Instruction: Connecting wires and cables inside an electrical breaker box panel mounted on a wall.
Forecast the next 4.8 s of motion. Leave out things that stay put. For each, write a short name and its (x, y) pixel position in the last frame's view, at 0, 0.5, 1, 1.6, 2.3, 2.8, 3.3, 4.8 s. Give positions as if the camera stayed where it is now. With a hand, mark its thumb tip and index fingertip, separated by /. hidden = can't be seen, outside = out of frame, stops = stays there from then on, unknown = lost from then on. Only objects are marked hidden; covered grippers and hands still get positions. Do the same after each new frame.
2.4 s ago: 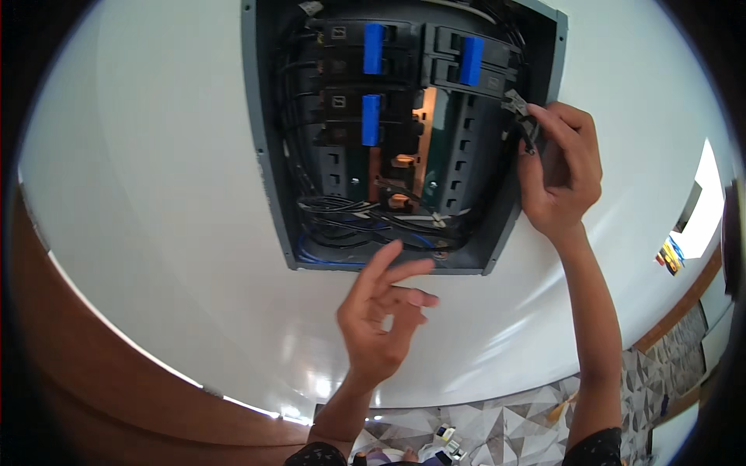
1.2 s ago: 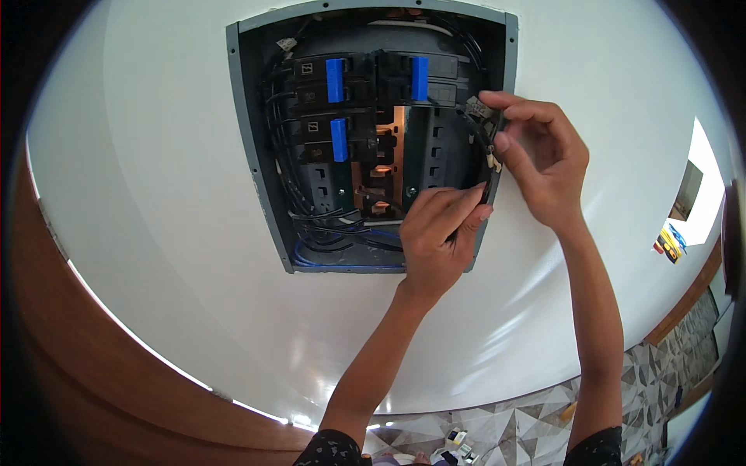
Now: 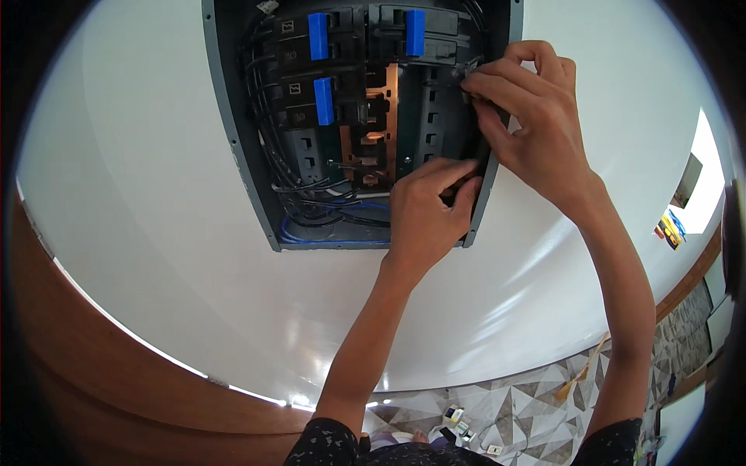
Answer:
black cable pair with beige tape tag: (350, 217) (350, 217) (350, 217) (350, 217) (417, 175) (438, 135) (389, 194) (510, 197)
curved black wire pair with small white label: (473, 96) (474, 92) (480, 93) (482, 94) (488, 97) (483, 97) (491, 97) (489, 88)
left hand: (477, 178)/(474, 160) (470, 198)/(473, 173) (457, 274)/(454, 248) (403, 263)/(356, 224) (441, 199)/(430, 168) (444, 174)/(435, 136) (418, 210)/(402, 191) (435, 225)/(425, 187)
right hand: (488, 102)/(472, 86) (494, 104)/(479, 87) (488, 102)/(480, 89) (492, 103)/(485, 90) (497, 105)/(495, 93) (491, 109)/(484, 91) (494, 111)/(490, 93) (514, 222)/(508, 214)

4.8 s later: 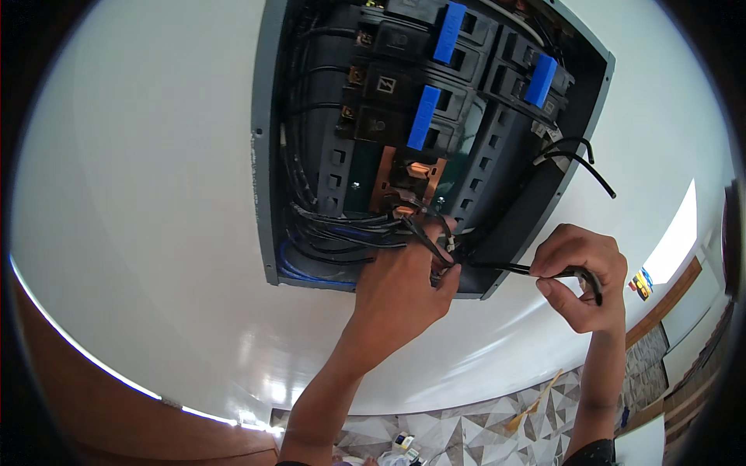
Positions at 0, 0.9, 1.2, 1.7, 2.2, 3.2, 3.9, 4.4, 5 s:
black cable pair with beige tape tag: (577, 271) (580, 280) (577, 282) (584, 280) (587, 279) (511, 250) stops
plain black cable pair: (427, 241) (413, 278) (405, 287) (411, 269) (399, 262) (405, 290) (400, 265) (398, 269) (399, 272)
left hand: (450, 271)/(446, 229) (446, 283)/(424, 268) (442, 288)/(431, 277) (441, 281)/(437, 270) (436, 278)/(437, 264) (430, 287)/(454, 270) (463, 273)/(443, 259) (464, 275)/(447, 262) (466, 277)/(449, 265)
right hand: (542, 281)/(545, 276) (545, 291)/(544, 282) (545, 293)/(543, 283) (543, 290)/(547, 281) (544, 289)/(545, 278) (470, 314)/(472, 302) (456, 330)/(452, 326) (458, 328)/(453, 325) (497, 325)/(506, 318)

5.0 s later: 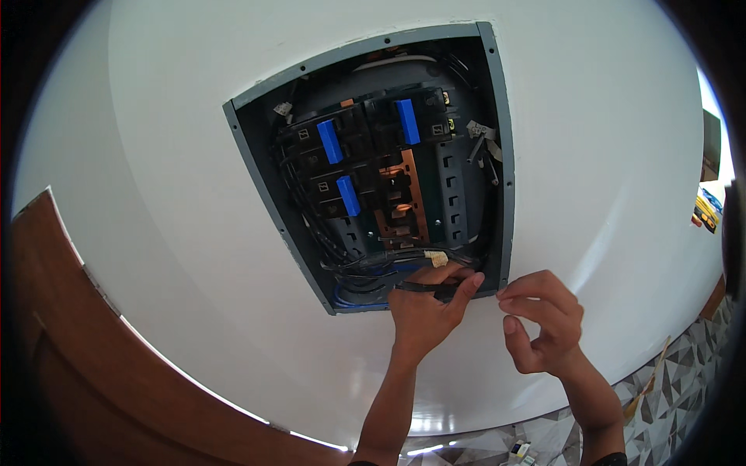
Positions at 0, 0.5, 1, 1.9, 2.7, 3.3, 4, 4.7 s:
black cable pair with beige tape tag: (436, 256) (436, 256) (436, 256) (436, 256) (555, 247) (514, 322) (484, 360) (417, 357)
plain black cable pair: (424, 288) (428, 289) (436, 292) (436, 292) (443, 282) (437, 283) (406, 277) hidden
left hand: (482, 278)/(468, 272) (477, 278)/(468, 270) (473, 278)/(467, 262) (470, 278)/(465, 263) (475, 275)/(462, 270) (472, 278)/(458, 276) (434, 332)/(421, 298) (495, 177)/(486, 167)
right hand: (507, 315)/(503, 308) (492, 283)/(491, 274) (500, 272)/(497, 265) (481, 267)/(487, 244) (545, 239)/(540, 242) (511, 301)/(502, 295) (492, 319)/(477, 311) (454, 332)/(433, 323)

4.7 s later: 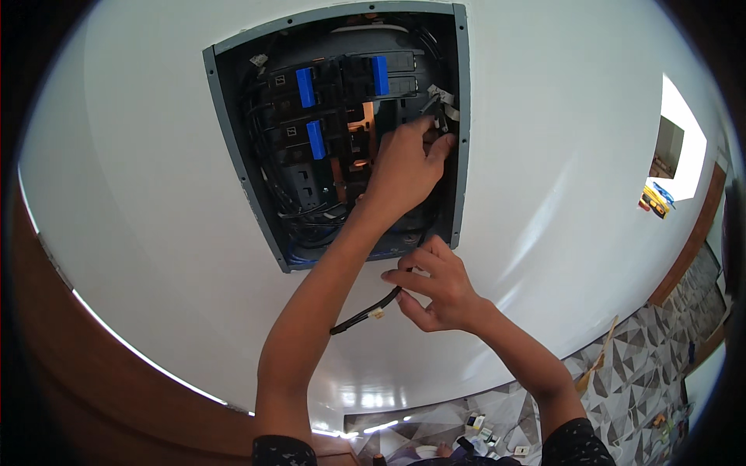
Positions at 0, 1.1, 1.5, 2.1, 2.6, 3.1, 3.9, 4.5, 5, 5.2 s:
black cable pair with beige tape tag: (377, 310) (386, 309) (358, 270) stops
curved black wire pair with small white label: (438, 113) (408, 115) (417, 115) (414, 114) (415, 108) (417, 105) (412, 121) (425, 122) (453, 117) (460, 112)
right hand: (409, 287)/(389, 276) (409, 297)/(398, 281) (447, 260)/(438, 229) (421, 200)/(461, 148) (412, 174)/(440, 124) (429, 208)/(440, 156) (481, 170)/(481, 135) (453, 40)/(454, 28) (454, 41)/(457, 35) (462, 41)/(462, 36)

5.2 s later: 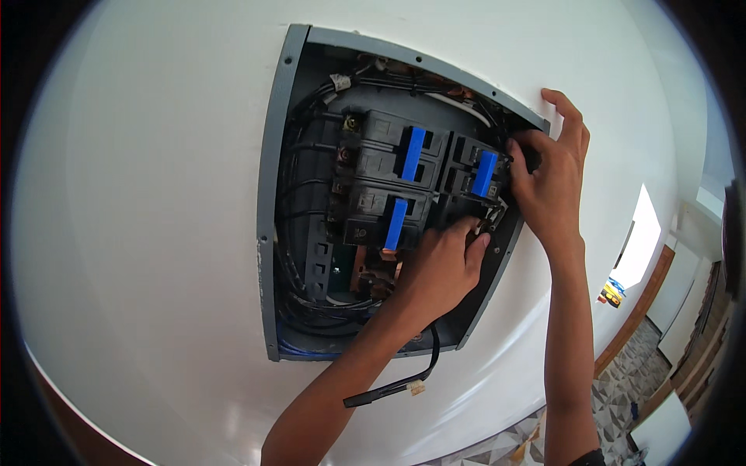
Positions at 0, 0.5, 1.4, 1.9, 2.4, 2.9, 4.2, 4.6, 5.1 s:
curved black wire pair with small white label: (491, 216) (477, 222) (439, 213) (435, 211) (438, 211) (446, 203) (443, 196) stops
left hand: (482, 240)/(474, 233) (479, 242)/(474, 234) (465, 239)/(456, 233) (465, 237)/(458, 229) (466, 235)/(466, 229) (471, 231)/(468, 224) (475, 228)/(469, 219) (472, 227)/(469, 217) (479, 232)/(471, 220)
right hand: (518, 148)/(518, 144) (545, 162)/(531, 138) (488, 308)/(499, 250) (460, 299)/(479, 242) (494, 227)/(503, 203) (516, 239)/(518, 225) (429, 366)/(454, 303) (429, 346)/(460, 287) (396, 371)/(427, 325)

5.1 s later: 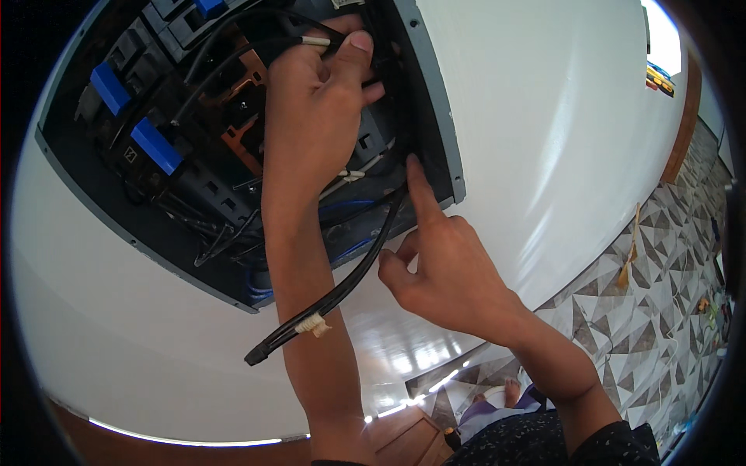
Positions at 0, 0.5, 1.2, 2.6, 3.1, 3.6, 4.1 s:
black cable pair with beige tape tag: (310, 322) (310, 322) (593, 210) (523, 284) (506, 294) (537, 291) (530, 305)
curved black wire pair with small white label: (294, 33) (294, 32) (326, 38) (342, 40) (335, 36) (369, 21) (422, 6)
left hand: (374, 32)/(374, 27) (375, 31)/(374, 25) (382, 40)/(376, 36) (384, 47)/(379, 42) (382, 50)/(377, 42) (403, 86)/(351, 26) (409, 51)/(397, 26)
right hand: (398, 261)/(426, 181) (410, 259)/(433, 179) (473, 182)/(479, 161) (463, 221)/(460, 201) (468, 225)/(459, 206) (480, 218)/(475, 199) (520, 233)/(499, 234)

